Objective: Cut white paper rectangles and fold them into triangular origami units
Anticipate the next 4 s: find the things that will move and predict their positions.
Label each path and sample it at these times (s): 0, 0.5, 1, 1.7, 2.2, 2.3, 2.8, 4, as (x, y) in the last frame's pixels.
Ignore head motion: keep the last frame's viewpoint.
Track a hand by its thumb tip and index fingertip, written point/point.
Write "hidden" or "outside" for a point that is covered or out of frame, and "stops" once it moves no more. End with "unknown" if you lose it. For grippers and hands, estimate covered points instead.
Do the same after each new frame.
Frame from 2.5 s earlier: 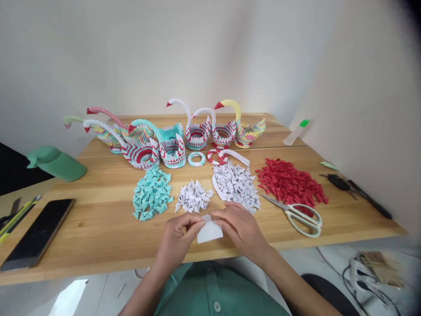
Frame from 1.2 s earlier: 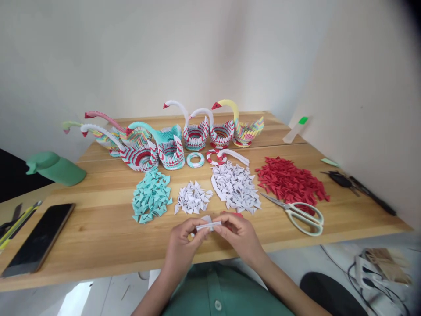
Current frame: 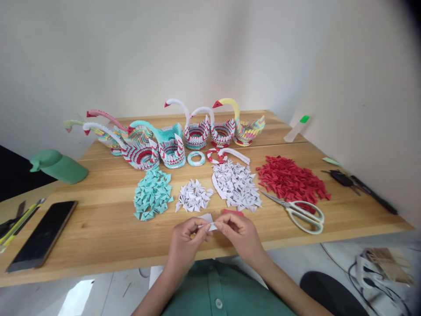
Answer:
small white paper piece: (210, 226) (213, 223) (213, 222) (204, 221) (204, 224) (205, 224) (205, 224) (206, 228)
left hand: (209, 224)/(209, 230) (213, 226)/(210, 228) (211, 224)/(207, 234) (204, 220)/(205, 234) (204, 221)/(203, 237) stops
right hand: (216, 221)/(217, 228) (214, 225)/(218, 234) (215, 223)/(225, 234) (217, 226)/(228, 242) (232, 245)/(238, 260) (227, 227)/(232, 237) (215, 222)/(222, 234) (213, 230)/(207, 237)

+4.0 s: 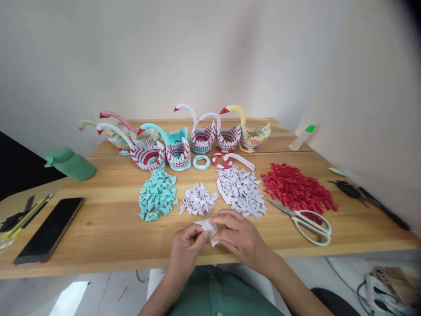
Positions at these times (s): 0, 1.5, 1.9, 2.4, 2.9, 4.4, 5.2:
right hand: (218, 234)/(212, 240) (217, 230)/(216, 237) (219, 229)/(220, 238) (221, 225)/(219, 230) (218, 221)/(218, 228) (224, 229)/(215, 234) (225, 229)/(221, 233)

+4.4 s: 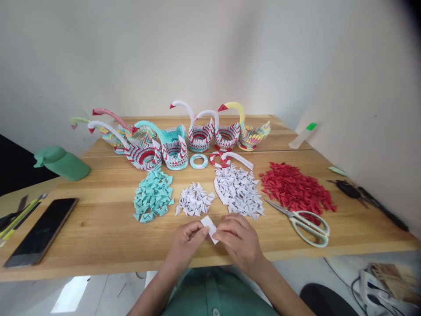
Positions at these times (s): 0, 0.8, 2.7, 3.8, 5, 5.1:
small white paper piece: (210, 229) (210, 229) (210, 234) (213, 241) (210, 239) (209, 239)
right hand: (220, 233)/(211, 238) (221, 233)/(217, 237) (235, 244)/(237, 249) (212, 227)/(218, 239) (214, 228)/(211, 234) (214, 229)/(210, 234)

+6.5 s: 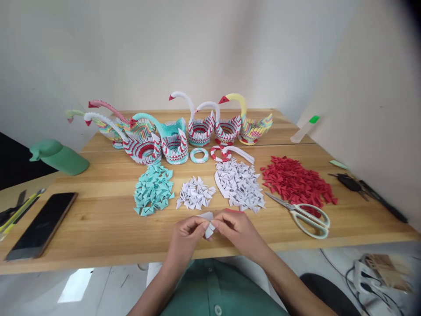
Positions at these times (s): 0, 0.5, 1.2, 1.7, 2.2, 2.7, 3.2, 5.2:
small white paper piece: (209, 229) (216, 227) (218, 225) (217, 224) (216, 223) (216, 224) (215, 224) (211, 222)
left hand: (210, 222)/(211, 230) (215, 229)/(212, 238) (221, 230)/(218, 234) (218, 226)/(217, 233) (217, 226)/(215, 233) (213, 226)/(213, 235) (210, 227)/(211, 236) (208, 215)/(205, 226)
right hand: (213, 221)/(217, 232) (223, 214)/(223, 222) (217, 223)/(226, 231) (216, 220)/(224, 228) (216, 220)/(223, 227) (215, 221)/(218, 220) (218, 208)/(222, 224) (253, 279)/(263, 296)

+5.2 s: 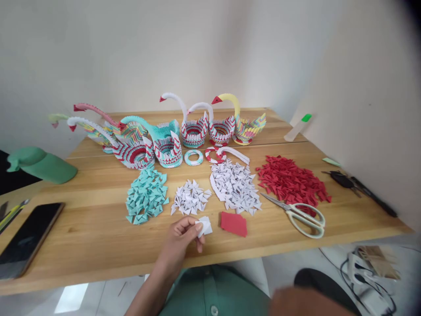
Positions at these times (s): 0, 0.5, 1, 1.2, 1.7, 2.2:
left hand: (202, 222)/(199, 233) (208, 228)/(205, 240) stops
right hand: (248, 293)/(259, 310) (214, 227)/(212, 237) (211, 231)/(215, 238) (209, 234)/(215, 238) (213, 232)/(213, 238) (220, 231)/(214, 230)

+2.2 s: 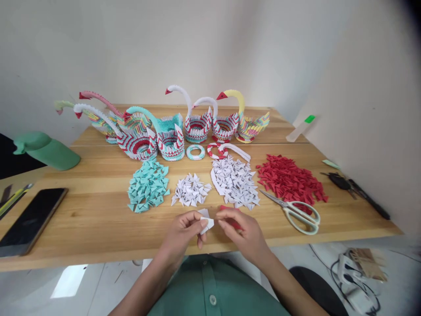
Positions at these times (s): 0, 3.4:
small white paper piece: (207, 226) (190, 232)
left hand: (209, 219)/(205, 229) (191, 233)/(194, 234)

